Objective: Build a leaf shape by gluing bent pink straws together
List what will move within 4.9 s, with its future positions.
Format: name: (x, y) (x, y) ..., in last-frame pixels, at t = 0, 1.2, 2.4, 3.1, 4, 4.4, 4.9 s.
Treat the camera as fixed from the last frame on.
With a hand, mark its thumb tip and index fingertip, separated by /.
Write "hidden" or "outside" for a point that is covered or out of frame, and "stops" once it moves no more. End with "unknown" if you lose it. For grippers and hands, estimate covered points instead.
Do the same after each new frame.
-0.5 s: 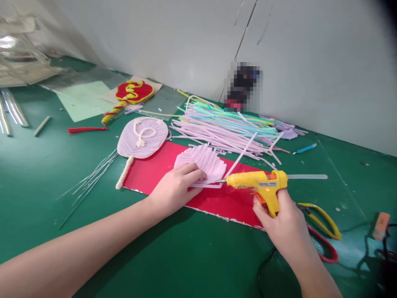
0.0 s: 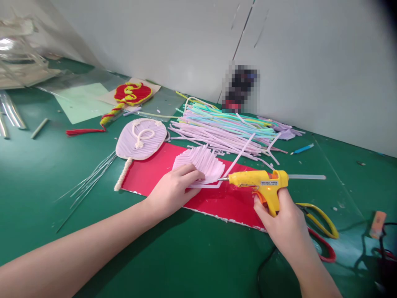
yellow hot glue gun: (264, 183) (264, 180) (286, 177) (286, 184) stops
bent pink straw: (228, 171) (228, 171) (226, 178) (225, 181) (225, 178) stops
left hand: (199, 184)/(203, 182) (198, 184)/(204, 183) (199, 190)/(205, 188) (211, 200)/(215, 196) stops
right hand: (257, 198)/(263, 185) (257, 196)/(262, 186) (279, 185)/(293, 186) (238, 194)/(231, 186) (229, 199)/(224, 180) (224, 203)/(223, 180) (223, 204)/(223, 180)

